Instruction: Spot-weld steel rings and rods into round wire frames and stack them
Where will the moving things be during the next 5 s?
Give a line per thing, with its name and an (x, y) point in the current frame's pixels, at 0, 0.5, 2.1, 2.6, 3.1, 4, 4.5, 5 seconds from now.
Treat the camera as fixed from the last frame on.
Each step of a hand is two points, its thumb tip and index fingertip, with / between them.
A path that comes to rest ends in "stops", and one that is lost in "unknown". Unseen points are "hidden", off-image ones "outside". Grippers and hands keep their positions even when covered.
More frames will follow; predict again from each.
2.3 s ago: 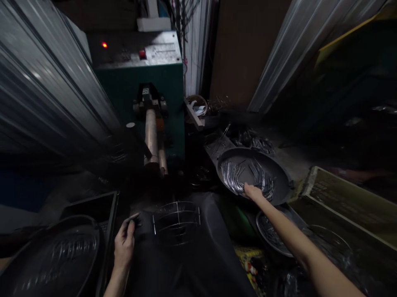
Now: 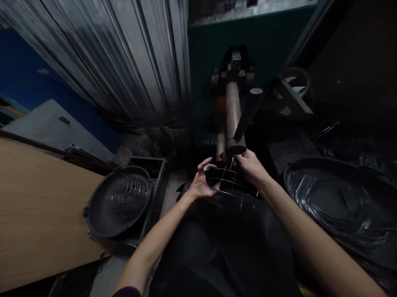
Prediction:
round steel wire frame: (231, 185) (229, 180) (224, 181) (224, 181) (224, 181) (227, 183) (221, 178) (221, 177)
curved steel wire handle: (231, 165) (227, 163) (242, 164) (242, 164) (242, 164) (232, 166) (222, 166) (219, 165)
curved steel wire handle: hidden hidden hidden (362, 210) (313, 193) (236, 167) (226, 166) (224, 165)
left hand: (220, 184)/(210, 159) (218, 179)/(208, 156) (197, 185)/(180, 162) (225, 220)/(226, 209) (301, 230)/(310, 233) (213, 175)/(204, 154) (207, 173)/(197, 153) (206, 171)/(195, 152)

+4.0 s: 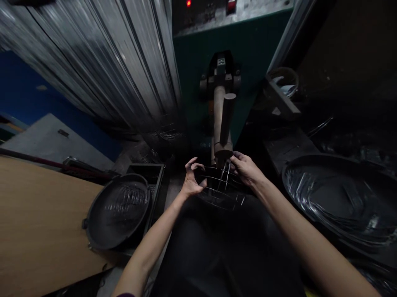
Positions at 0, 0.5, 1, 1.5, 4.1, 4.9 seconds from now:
round steel wire frame: (221, 187) (215, 183) (215, 181) (221, 187) (238, 279) (234, 269)
curved steel wire handle: (223, 171) (213, 171) (211, 170) (220, 170) hidden hidden
curved steel wire handle: (228, 171) (218, 171) (217, 170) (228, 165) (232, 206) (234, 206)
left hand: (206, 181)/(196, 160) (201, 179)/(189, 159) (199, 177)/(188, 158) (205, 180)/(197, 161) (238, 227)/(246, 221) (246, 219)/(258, 229)
right hand: (226, 155)/(228, 156) (219, 151)/(226, 157) (215, 152)/(221, 154) (225, 146)/(230, 149) (233, 197)/(232, 194) (223, 192)/(223, 193)

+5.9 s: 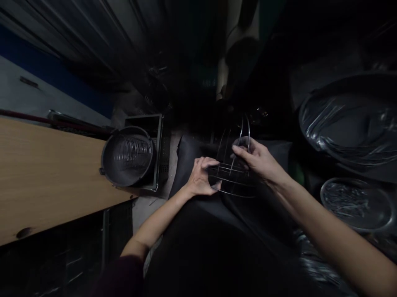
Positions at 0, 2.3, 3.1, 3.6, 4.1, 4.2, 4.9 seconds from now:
round steel wire frame: (236, 176) (224, 115) (213, 119) (213, 116) (225, 123) (229, 136) (246, 155)
curved steel wire handle: (248, 132) hidden hidden hidden (248, 90) (253, 104) hidden
left hand: (221, 181)/(218, 162) (211, 117)/(200, 94) (204, 118)/(195, 103) unknown
right hand: (231, 147)/(235, 147) (236, 61)/(243, 71) (224, 78)/(236, 79) (221, 75)/(234, 74) (250, 47)/(261, 55) (257, 66)/(266, 75) (313, 122)/(296, 104)

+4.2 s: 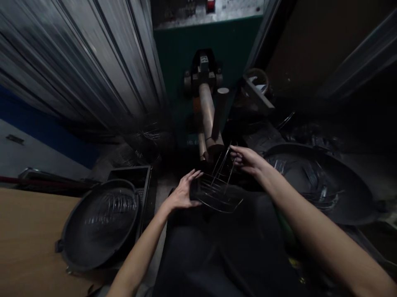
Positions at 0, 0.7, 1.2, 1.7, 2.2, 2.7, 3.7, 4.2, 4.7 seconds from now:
round steel wire frame: (219, 193) (238, 217) (247, 279) (244, 279) (229, 266) (228, 252) (227, 246) stops
left hand: (201, 203)/(198, 171) (216, 186)/(216, 191) (220, 204)/(216, 196) (221, 203)/(221, 197) (210, 187)/(213, 184) (202, 170)/(204, 167) (202, 167)/(204, 162) (204, 165)/(202, 164) (203, 166)/(201, 167)
right hand: (228, 145)/(235, 151) (274, 189)/(259, 175) (256, 213)/(252, 206) (252, 208)/(243, 199) (235, 191)/(223, 180) (225, 171)/(218, 166) (223, 166)/(216, 161) (219, 165)/(218, 163) (219, 165)/(222, 167)

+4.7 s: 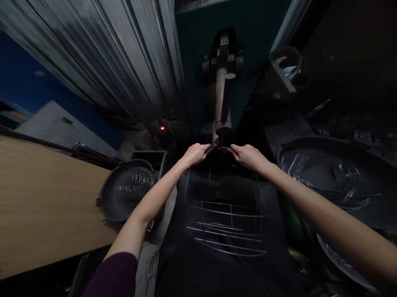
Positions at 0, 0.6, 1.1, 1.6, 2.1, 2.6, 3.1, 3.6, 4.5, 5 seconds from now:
round steel wire frame: (226, 218) (223, 211) (230, 198) (223, 176) (215, 168) (213, 170) (206, 168) (202, 167) (198, 164) (197, 161)
short steel rod: hidden hidden hidden hidden hidden hidden hidden hidden (255, 184) (223, 152)
left hand: (212, 150)/(210, 152) (209, 149)/(209, 150) (190, 196)/(200, 204) (192, 168)/(197, 172) (193, 161)/(197, 160) (196, 162)/(200, 161) (188, 162)/(192, 161) (184, 162)/(187, 161) (177, 161)/(181, 160) (178, 160)/(182, 159)
right hand: (228, 150)/(231, 153) (238, 156)/(238, 165) (280, 162)/(271, 165) (363, 213)/(350, 216) (330, 231)/(331, 238) (252, 168)/(243, 166) (331, 226)/(339, 241) unknown

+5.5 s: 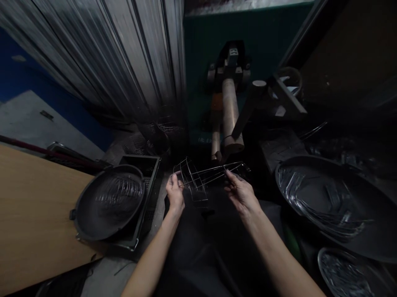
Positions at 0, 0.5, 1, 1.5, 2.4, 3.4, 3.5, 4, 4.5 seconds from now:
round steel wire frame: (195, 178) (197, 182) (196, 180) (196, 190) (210, 201) (202, 186) (204, 187) (199, 182) (198, 182)
short steel rod: hidden hidden hidden (213, 207) (220, 238) hidden hidden hidden hidden
short steel rod: hidden hidden hidden hidden hidden hidden hidden (234, 176) (225, 170)
left hand: (175, 172)/(180, 172) (175, 172)/(180, 170) (174, 169)/(179, 167) (180, 187)/(186, 184) (187, 185)/(192, 191) (182, 177)/(185, 177) (182, 177)/(185, 177) (177, 174)/(182, 173) (176, 169)/(182, 169)
right hand: (224, 170)/(230, 173) (223, 166)/(227, 169) (238, 176)/(238, 178) (220, 194)/(216, 192) (234, 235)/(227, 231) (355, 274)/(347, 278) (343, 262)/(338, 262) (233, 177)/(234, 178) (226, 173)/(228, 173)

